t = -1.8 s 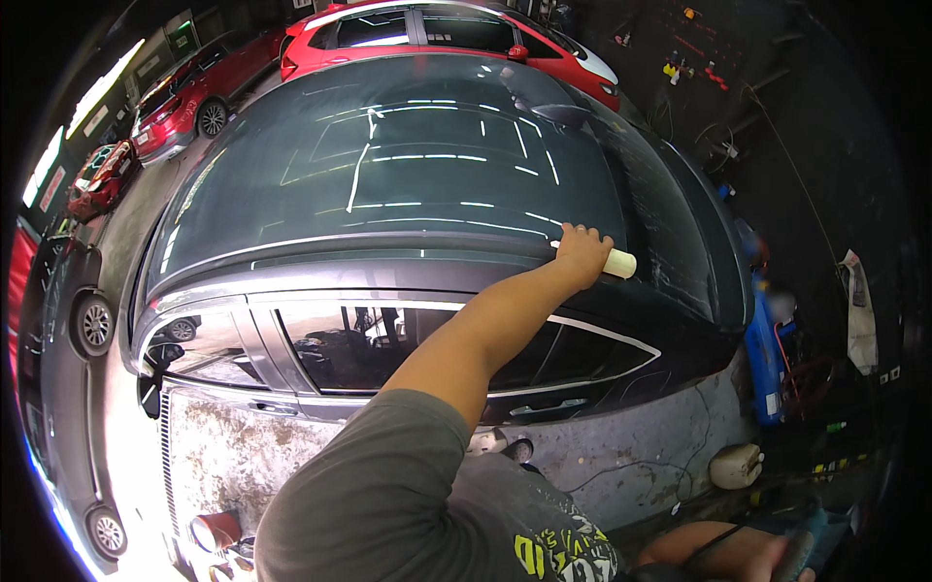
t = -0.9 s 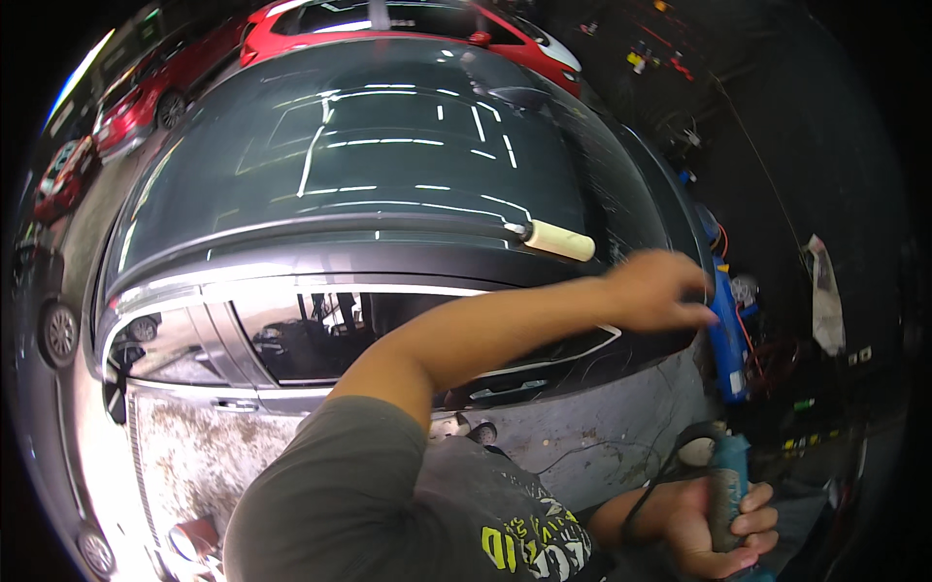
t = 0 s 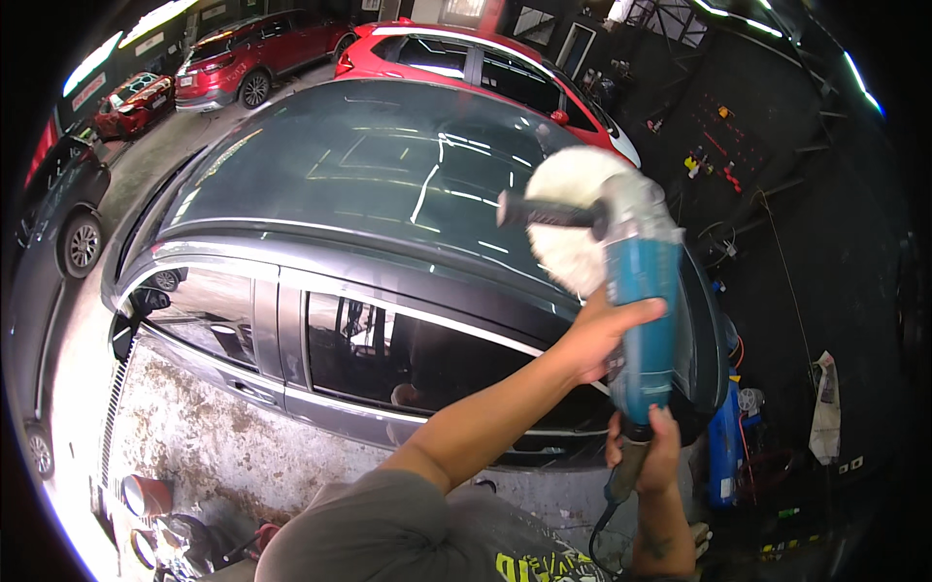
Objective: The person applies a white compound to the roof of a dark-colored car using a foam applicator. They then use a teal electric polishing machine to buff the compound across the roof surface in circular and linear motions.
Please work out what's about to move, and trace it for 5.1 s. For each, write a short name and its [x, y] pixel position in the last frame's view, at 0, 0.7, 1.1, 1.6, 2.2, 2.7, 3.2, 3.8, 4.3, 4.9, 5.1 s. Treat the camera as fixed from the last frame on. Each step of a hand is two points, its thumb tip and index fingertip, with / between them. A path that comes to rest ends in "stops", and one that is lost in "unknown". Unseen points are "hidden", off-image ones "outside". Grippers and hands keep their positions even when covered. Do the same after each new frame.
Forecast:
teal electric polisher with white pad: [638, 284] [526, 228] [496, 195] [427, 198] [550, 240] [521, 239] [416, 214] [531, 238] [545, 201] [490, 134] [460, 133]
left hand: [661, 302]/[657, 281] [540, 219]/[548, 231] [505, 174]/[512, 191] [418, 185]/[440, 193] [559, 230]/[566, 241] [529, 229]/[535, 236] [412, 198]/[430, 202] [538, 230]/[540, 235] [470, 259]/[459, 257] [363, 251]/[355, 241] [361, 254]/[353, 243]
right hand: [656, 407]/[631, 398] [564, 276]/[537, 312] [526, 218]/[503, 253] [455, 227]/[451, 261] [573, 292]/[566, 308] [546, 331]/[566, 286] [456, 300]/[476, 242] [563, 343]/[584, 286] [579, 292]/[598, 237] [527, 197]/[536, 152] [507, 194]/[506, 145]

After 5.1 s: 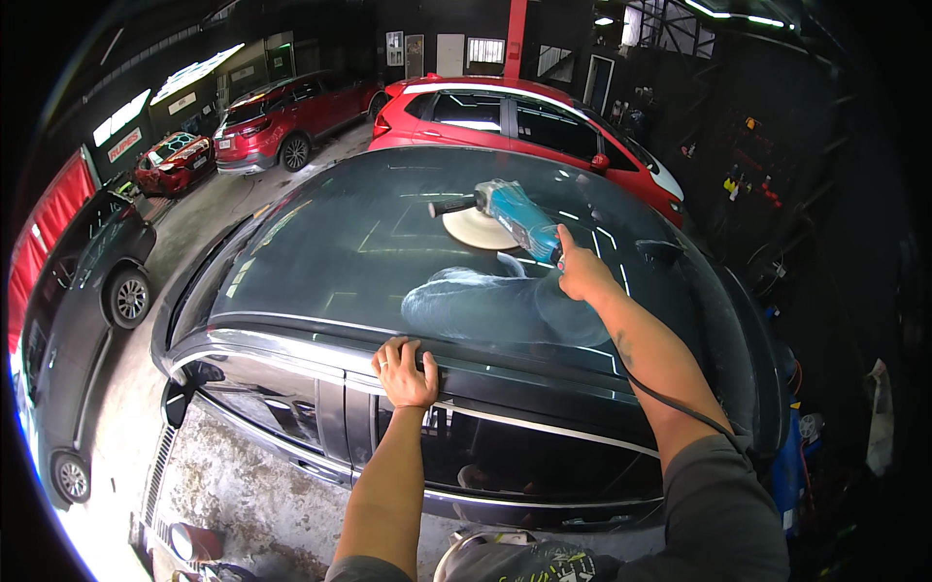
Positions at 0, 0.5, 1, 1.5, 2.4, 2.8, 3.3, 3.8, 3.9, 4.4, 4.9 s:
teal electric polisher with white pad: [518, 218] [504, 241] [539, 207] [511, 188] [512, 183] [561, 192] [571, 199] [523, 191] [513, 191] [481, 192] [529, 205]
right hand: [572, 282]/[566, 226] [545, 305]/[545, 262] [570, 257]/[574, 225] [536, 228]/[539, 199] [537, 224]/[537, 195] [578, 235]/[584, 207] [598, 250]/[606, 206] [552, 233]/[561, 194] [545, 232]/[549, 194] [523, 236]/[520, 193] [576, 255]/[573, 207]

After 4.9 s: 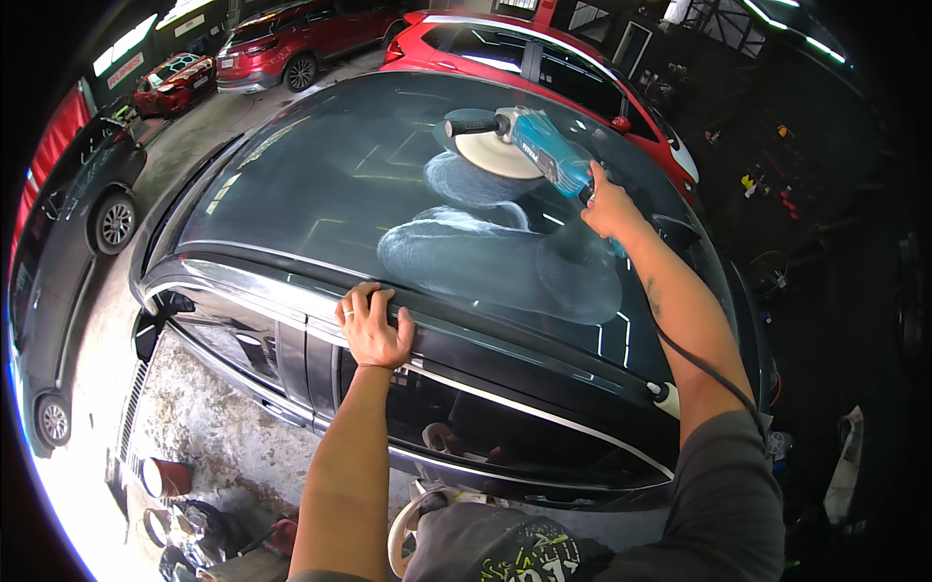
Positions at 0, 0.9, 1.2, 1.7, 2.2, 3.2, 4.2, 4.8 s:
teal electric polisher with white pad: [546, 150] [598, 188] [531, 159] [499, 153] [577, 196] [581, 221] [535, 218] [640, 279]
right hand: [590, 217]/[596, 163] [633, 259]/[649, 209] [578, 223]/[589, 170] [555, 213]/[558, 157] [621, 270]/[632, 213] [630, 314]/[645, 252] [601, 307]/[608, 242] [671, 373]/[696, 316]

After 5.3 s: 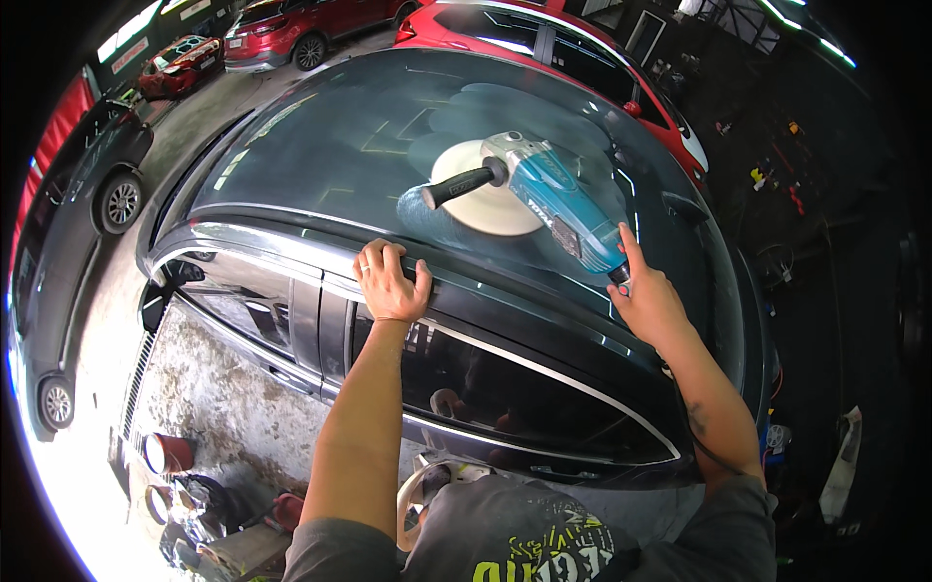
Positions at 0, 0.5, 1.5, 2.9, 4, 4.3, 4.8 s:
teal electric polisher with white pad: [553, 196] [507, 184] [611, 234] [570, 257] [386, 210] [445, 228] [565, 281]
left hand: [419, 264]/[402, 250] [425, 267]/[408, 254] [587, 267]/[565, 264] [577, 268]/[575, 273] [380, 223]/[411, 231] [442, 263]/[458, 263] [562, 334]/[554, 309]
right hand: [616, 289]/[626, 224] [580, 270]/[583, 204] [634, 342]/[662, 279] [532, 387]/[590, 320] [396, 350]/[430, 260] [432, 377]/[486, 298] [497, 419]/[565, 362]

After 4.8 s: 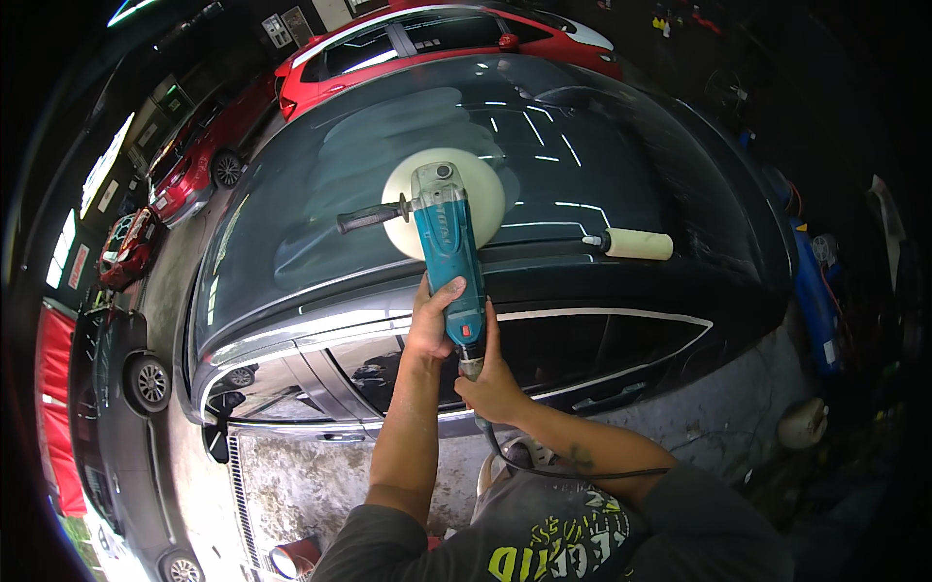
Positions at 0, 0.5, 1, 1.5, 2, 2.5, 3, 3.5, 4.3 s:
teal electric polisher with white pad: [446, 237] [508, 233] [429, 242] [394, 244] [501, 211] [369, 225] [307, 250] [319, 258] [367, 253]
left hand: [461, 281]/[460, 263] [520, 277]/[506, 257] [439, 281]/[441, 265] [403, 273]/[418, 266] [514, 222]/[520, 225] [382, 222]/[398, 222] [316, 242]/[332, 240] [334, 259]/[347, 252] [394, 266]/[393, 263]
right hand: [462, 378]/[493, 300] [494, 379]/[536, 306] [448, 380]/[474, 302] [424, 377]/[448, 295] [498, 341]/[541, 266] [407, 329]/[418, 246] [356, 325]/[351, 255] [385, 339]/[371, 263] [451, 357]/[435, 274]

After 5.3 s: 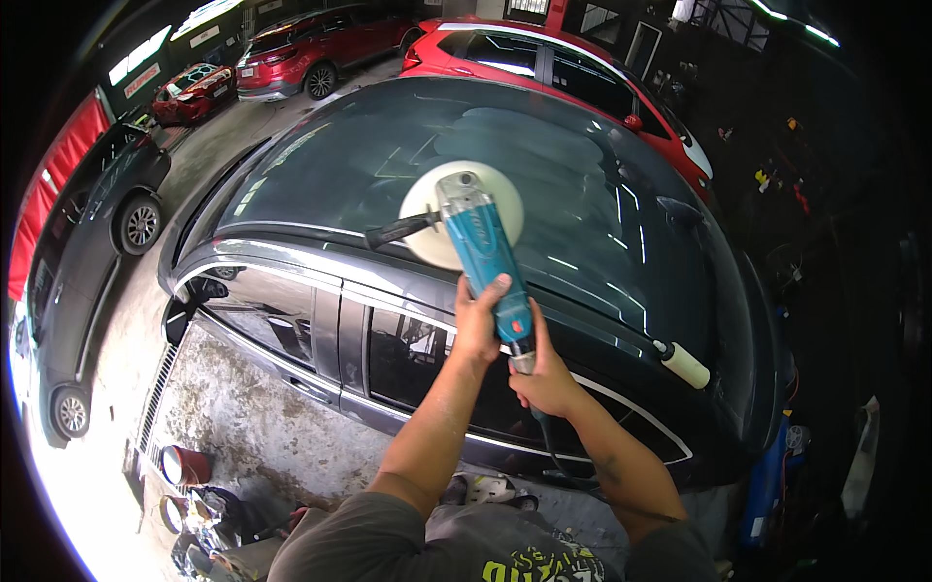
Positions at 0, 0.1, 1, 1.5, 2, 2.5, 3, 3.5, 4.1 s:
teal electric polisher with white pad: [481, 246] [515, 256] [443, 239] [467, 234] [609, 278] [542, 242] [472, 227] [603, 242] [590, 214]
left hand: [506, 277]/[491, 267] [538, 291]/[519, 277] [454, 264]/[459, 258] [469, 245]/[483, 254] [613, 290]/[604, 291] [545, 248]/[543, 253] [469, 224]/[481, 232] [629, 260]/[601, 257] [614, 224]/[585, 227]
right hand: [516, 381]/[534, 300] [535, 394]/[560, 316] [474, 369]/[496, 287] [460, 362]/[500, 288] [553, 383]/[605, 336] [497, 354]/[546, 299] [459, 339]/[491, 267] [621, 356]/[641, 307] [612, 308]/[628, 262]

